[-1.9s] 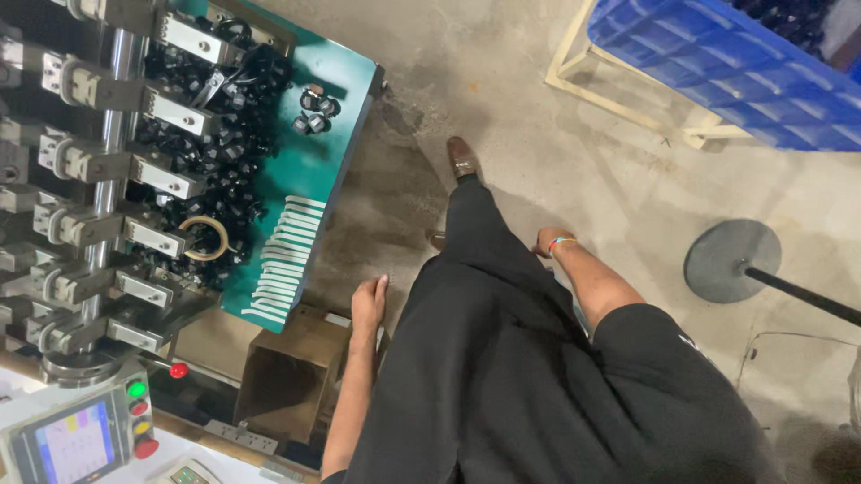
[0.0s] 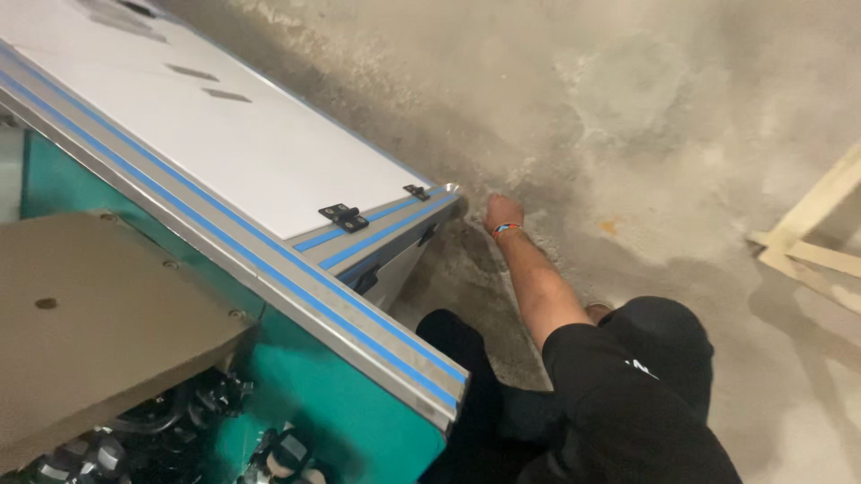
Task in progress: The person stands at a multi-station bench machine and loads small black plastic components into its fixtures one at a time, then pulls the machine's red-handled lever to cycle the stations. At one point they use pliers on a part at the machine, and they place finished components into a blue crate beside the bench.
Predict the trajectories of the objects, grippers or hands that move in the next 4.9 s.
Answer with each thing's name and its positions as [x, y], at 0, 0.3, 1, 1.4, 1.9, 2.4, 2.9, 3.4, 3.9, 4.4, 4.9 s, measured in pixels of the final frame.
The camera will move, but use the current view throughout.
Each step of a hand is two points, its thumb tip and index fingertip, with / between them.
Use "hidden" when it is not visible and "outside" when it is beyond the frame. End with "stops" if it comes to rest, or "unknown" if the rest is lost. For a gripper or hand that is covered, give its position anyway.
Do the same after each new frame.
bunch of white-taped black coils: [281, 458] [281, 458] [281, 458] [281, 458] [281, 458] [281, 458] [276, 479] outside [313, 442] [319, 442] [323, 440]
single white-taped black coil: hidden [569, 248] outside outside [287, 478] [276, 477] hidden hidden hidden hidden hidden
right hand: [488, 204]/[488, 194] [561, 249]/[568, 239] outside outside/[311, 453] outside/[266, 452] outside outside outside [279, 424]/[196, 405] [335, 448]/[237, 408] outside

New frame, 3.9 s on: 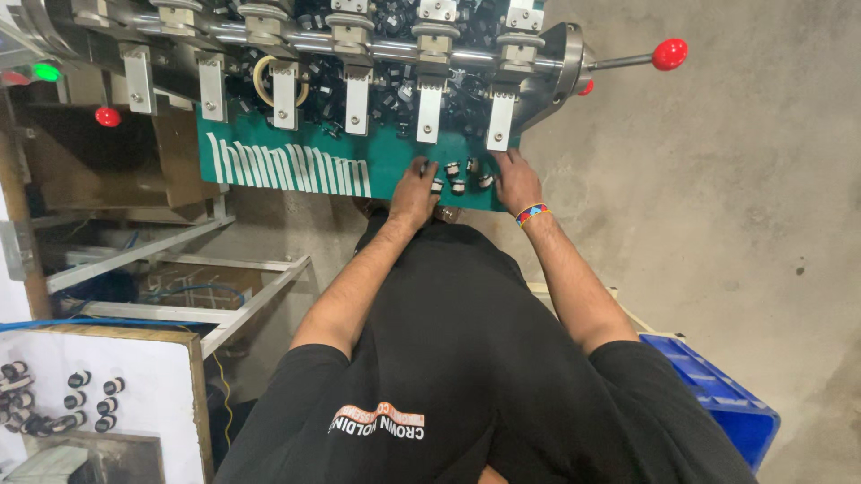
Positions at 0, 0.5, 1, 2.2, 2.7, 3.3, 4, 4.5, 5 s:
bunch of white-taped black coils: [459, 176] [455, 177] [438, 174] [434, 157] [353, 212] [287, 142] [215, 110] [274, 173] [231, 154]
left hand: [440, 194]/[439, 151] [436, 196]/[437, 150] [335, 298]/[317, 286] [309, 286]/[305, 293] [225, 248]/[225, 250] [78, 168]/[88, 173] outside outside outside
right hand: [493, 171]/[484, 139] [473, 187]/[470, 146] [431, 200]/[418, 165] [406, 158]/[417, 141] [310, 205]/[328, 193] [242, 142]/[254, 143] [136, 63]/[177, 83] [233, 125]/[255, 145] [177, 93]/[211, 120]

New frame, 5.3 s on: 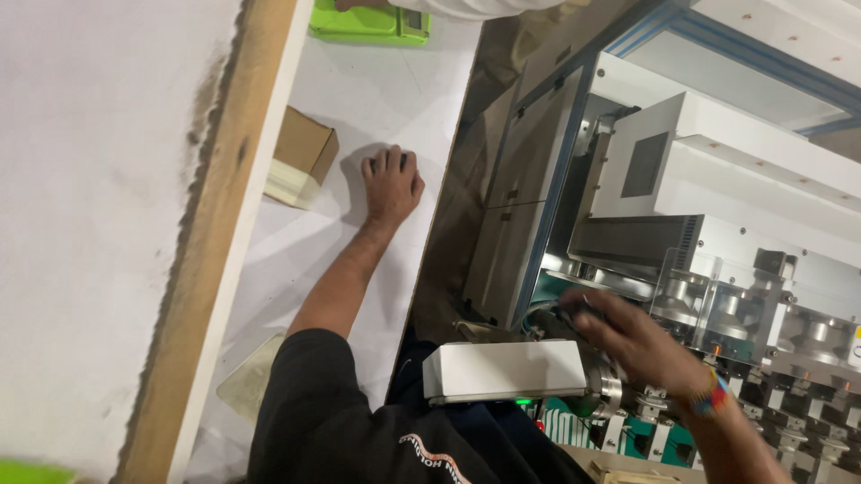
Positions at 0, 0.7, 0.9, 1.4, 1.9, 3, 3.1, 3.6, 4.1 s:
bunch of white-taped black coils: [581, 311] [406, 120] [398, 114] [405, 110] [408, 116] stops
bunch of black plastic bobbins: [397, 163] [371, 206] [371, 207] [374, 200] [376, 216] outside outside outside outside
left hand: [416, 173]/[408, 157] [400, 214]/[389, 195] [398, 214]/[388, 195] [397, 205]/[388, 185] [399, 225]/[388, 195] outside/[489, 449] outside/[564, 480] [624, 463]/[621, 467] [636, 465]/[631, 468]
right hand: [588, 319]/[567, 302] [384, 130]/[390, 103] [373, 121]/[382, 86] [416, 138]/[419, 95] [583, 409]/[584, 388] [557, 468]/[554, 453] [575, 472]/[572, 455] outside outside

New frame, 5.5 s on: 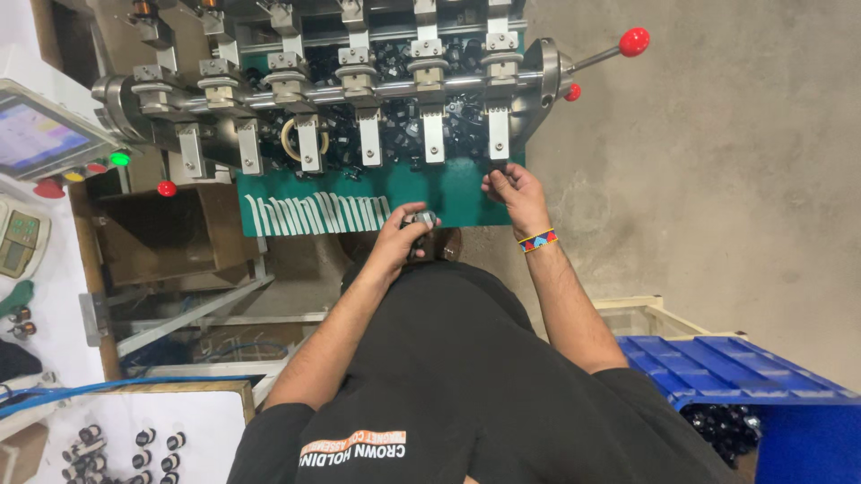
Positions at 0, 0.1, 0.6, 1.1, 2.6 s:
bunch of black plastic bobbins: [418, 229] [413, 223] [425, 222] [415, 217] [371, 244]
black plastic bobbin: hidden hidden [441, 206] [435, 201] [460, 170]
left hand: [426, 224]/[425, 208] [426, 222]/[422, 209] [440, 223]/[434, 192] [427, 220]/[421, 191] [377, 209]/[395, 224]
right hand: [493, 168]/[489, 169] [495, 164]/[490, 166] [452, 197]/[437, 199] [443, 202]/[438, 198] [395, 212]/[394, 202]

